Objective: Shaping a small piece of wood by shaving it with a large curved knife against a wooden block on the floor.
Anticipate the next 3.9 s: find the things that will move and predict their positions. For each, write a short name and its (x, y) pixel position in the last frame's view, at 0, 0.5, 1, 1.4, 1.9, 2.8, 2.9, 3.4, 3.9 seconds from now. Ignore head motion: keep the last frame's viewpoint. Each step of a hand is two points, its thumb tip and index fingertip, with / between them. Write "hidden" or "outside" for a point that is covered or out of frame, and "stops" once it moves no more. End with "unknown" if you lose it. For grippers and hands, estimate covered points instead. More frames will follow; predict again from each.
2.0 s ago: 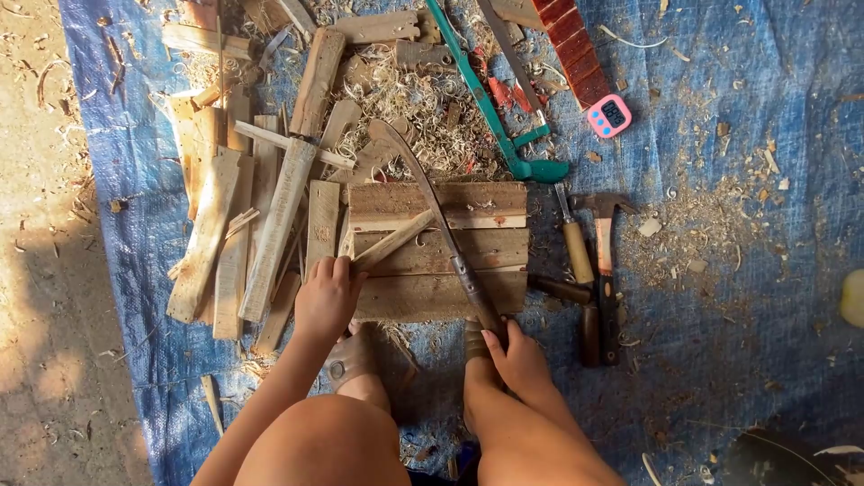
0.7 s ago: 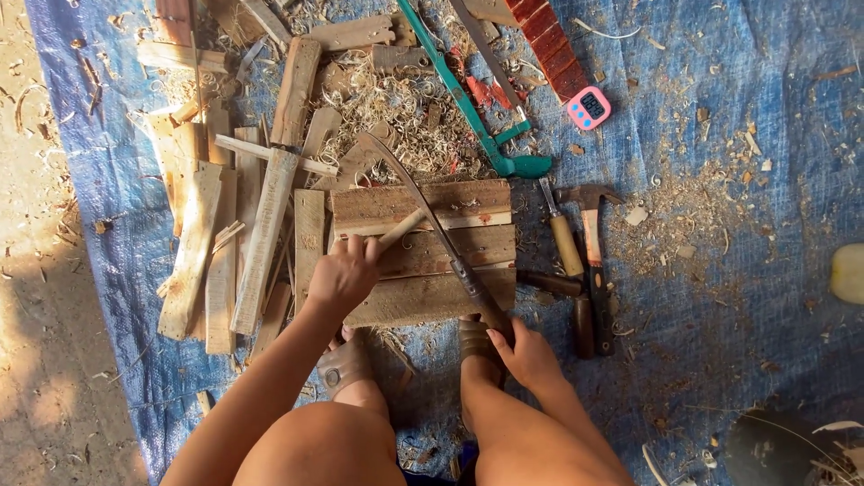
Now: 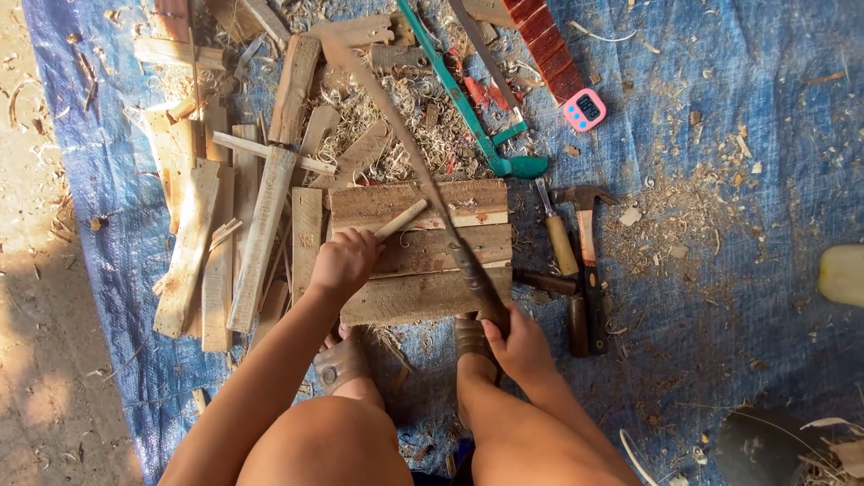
large curved knife: (443, 216) (446, 238) (445, 243) (447, 244) (443, 225) (447, 233) (451, 232) (422, 250) (417, 277)
pointed wooden stick: (386, 231) (385, 233) (383, 232) (386, 234) (391, 237) (366, 264) (348, 265) (339, 245) (350, 246)
left hand: (377, 243)/(356, 246) (380, 242)/(358, 245) (379, 241)/(354, 242) (381, 241)/(355, 239) (389, 253)/(367, 251) (360, 298)/(371, 267) (326, 284)/(347, 269) (336, 263)/(317, 253) (356, 249)/(322, 259)
right hand: (482, 321)/(500, 317) (482, 327)/(497, 331) (488, 334)/(509, 335) (486, 332)/(500, 335) (484, 324)/(492, 321) (490, 340)/(496, 334) (491, 340)/(496, 334) (474, 341)/(489, 332) (474, 343)/(485, 330)

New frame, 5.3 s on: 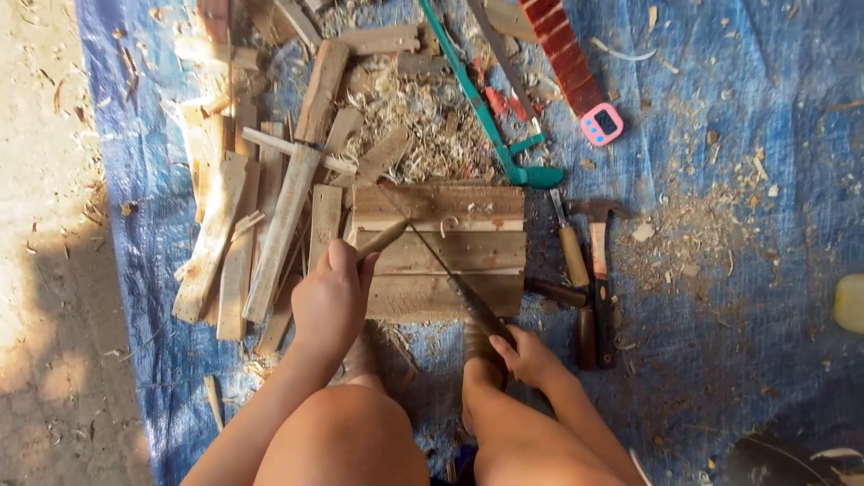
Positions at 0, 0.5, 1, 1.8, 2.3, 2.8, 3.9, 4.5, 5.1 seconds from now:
large curved knife: (448, 273) (448, 261) (443, 249) (447, 249) (447, 252) (447, 250) (552, 204) (536, 241) (536, 241)
pointed wooden stick: (367, 250) (367, 252) (309, 274) (299, 266) (301, 250) (299, 259) stops
short flat wooden slat: (325, 229) (325, 229) (325, 229) (325, 229) (325, 229) (327, 232) (430, 251) (451, 230) (434, 232)
left hand: (378, 255)/(348, 267) (373, 262)/(343, 268) (282, 324)/(289, 323) (300, 312)/(284, 304) (326, 283)/(315, 284) (327, 276)/(315, 266) (406, 275)/(397, 272) (440, 271)/(422, 219) (422, 281)/(400, 232)
right hand: (494, 336)/(496, 339) (492, 329)/(495, 330) (497, 325)/(498, 340) (502, 328)/(501, 345) (501, 328)/(500, 346) (501, 331)/(501, 346) (551, 291)/(566, 295) (560, 255)/(577, 254) (564, 273)/(577, 268)

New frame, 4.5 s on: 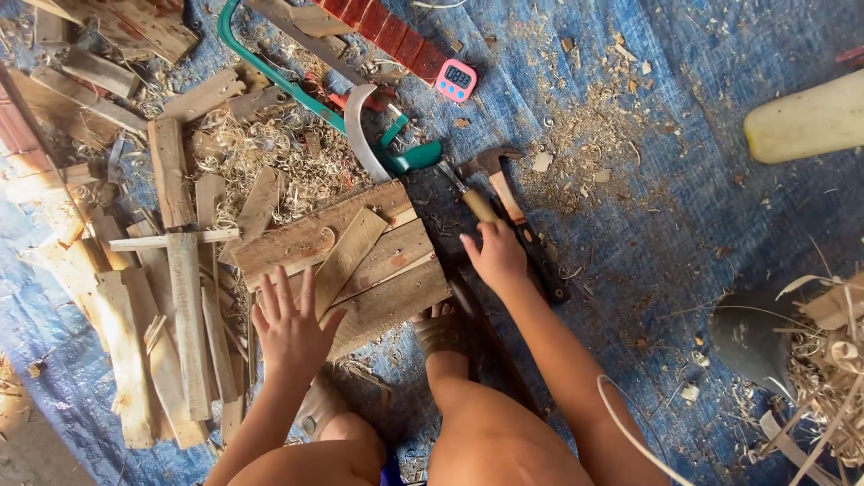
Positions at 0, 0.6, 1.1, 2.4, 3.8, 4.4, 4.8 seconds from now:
chisel with light wooden handle: (473, 200) (470, 222) (446, 228) stops
thin metal tool with dark wooden handle: (488, 254) (488, 254) (488, 254) (416, 243) (422, 267) (416, 271) (417, 278)
right hand: (464, 239)/(482, 231) (478, 253)/(490, 242) (514, 249)/(522, 242) (405, 292)/(418, 261) (393, 277)/(413, 268) (408, 300)/(400, 279) (377, 298)/(402, 303)

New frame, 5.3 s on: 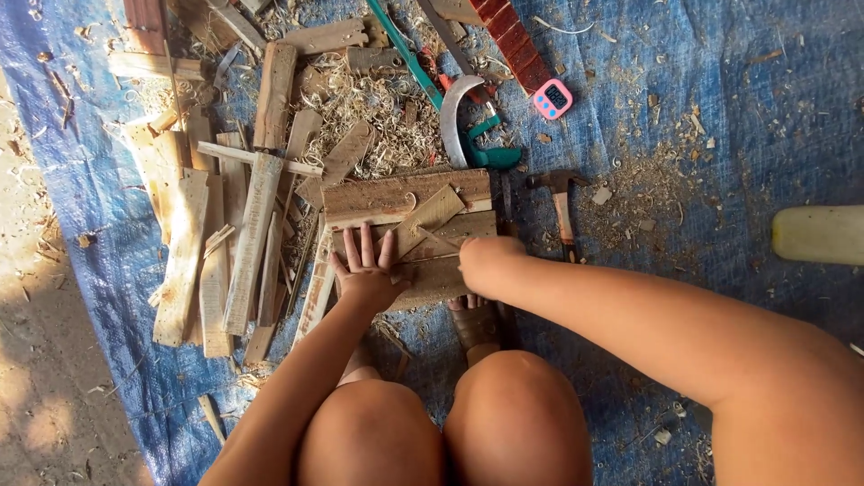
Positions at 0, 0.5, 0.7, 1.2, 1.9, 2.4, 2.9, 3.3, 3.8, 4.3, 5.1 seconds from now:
short flat wooden slat: (420, 224) (377, 200) (403, 204) (432, 225) (433, 222) (435, 219) (435, 217) (436, 212) (425, 201) stops
thin metal tool with dark wooden handle: (467, 255) (428, 237) (452, 242) (491, 233) (475, 258) (476, 250) (480, 242) (475, 251) (469, 234) stops
left hand: (412, 281)/(387, 232) (411, 287)/(374, 222) (401, 274)/(393, 228) (405, 281)/(414, 237) (404, 283)/(413, 237) (406, 281)/(416, 233) (407, 280)/(416, 231) (407, 278)/(415, 229) (409, 278)/(410, 221) stops
right hand: (485, 272)/(482, 265) (423, 249)/(443, 252) (453, 249)/(471, 242) (495, 245)/(505, 229) (459, 253)/(486, 276) (473, 264)/(491, 273) (491, 250)/(498, 241) (455, 244)/(480, 273) (481, 238)/(487, 228) (452, 233)/(480, 253) (441, 226)/(469, 250)

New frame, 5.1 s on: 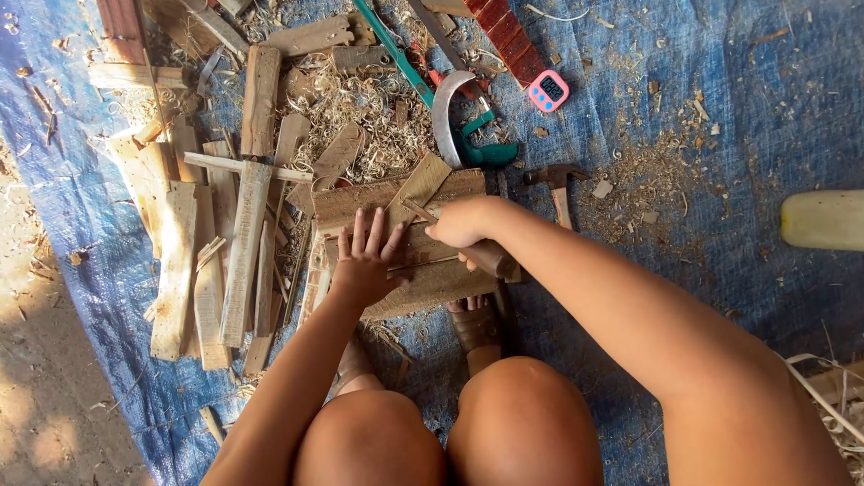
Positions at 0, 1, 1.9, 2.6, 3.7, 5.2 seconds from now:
thin metal tool with dark wooden handle: (455, 234) (450, 237) (449, 241) (476, 246) (464, 217) (458, 212)
right hand: (430, 229)/(461, 252) (431, 230)/(457, 252) (437, 235)/(460, 250) (477, 255)/(492, 250) (465, 207)/(476, 224) (460, 212)/(476, 217)

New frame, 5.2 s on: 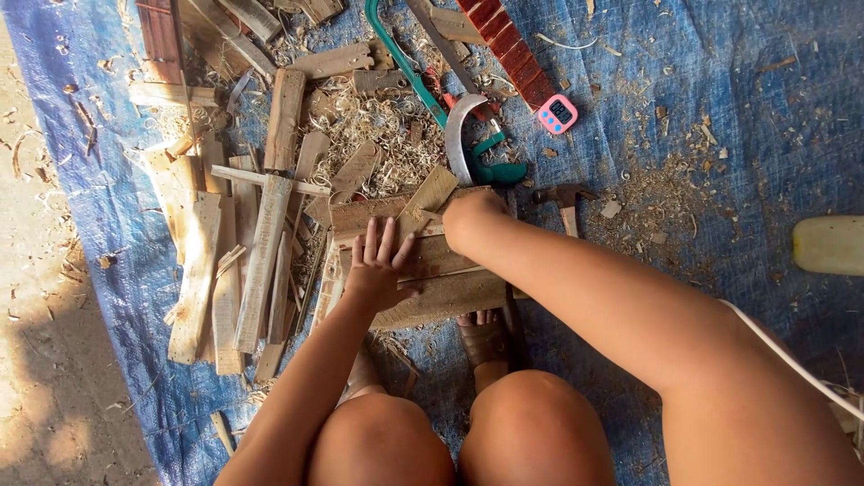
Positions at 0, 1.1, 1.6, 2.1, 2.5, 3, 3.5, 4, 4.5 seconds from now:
thin metal tool with dark wooden handle: (466, 225) (465, 235) (464, 237) (457, 233) (461, 229) (463, 233) (456, 242) (453, 245) (473, 245)
right hand: (468, 225)/(484, 231) (481, 240)/(483, 238) (467, 244)/(486, 261) (456, 240)/(474, 247) (471, 232)/(472, 223) (449, 224)/(477, 246) (456, 253)/(476, 258) (447, 254)/(471, 256) (472, 250)/(487, 248)

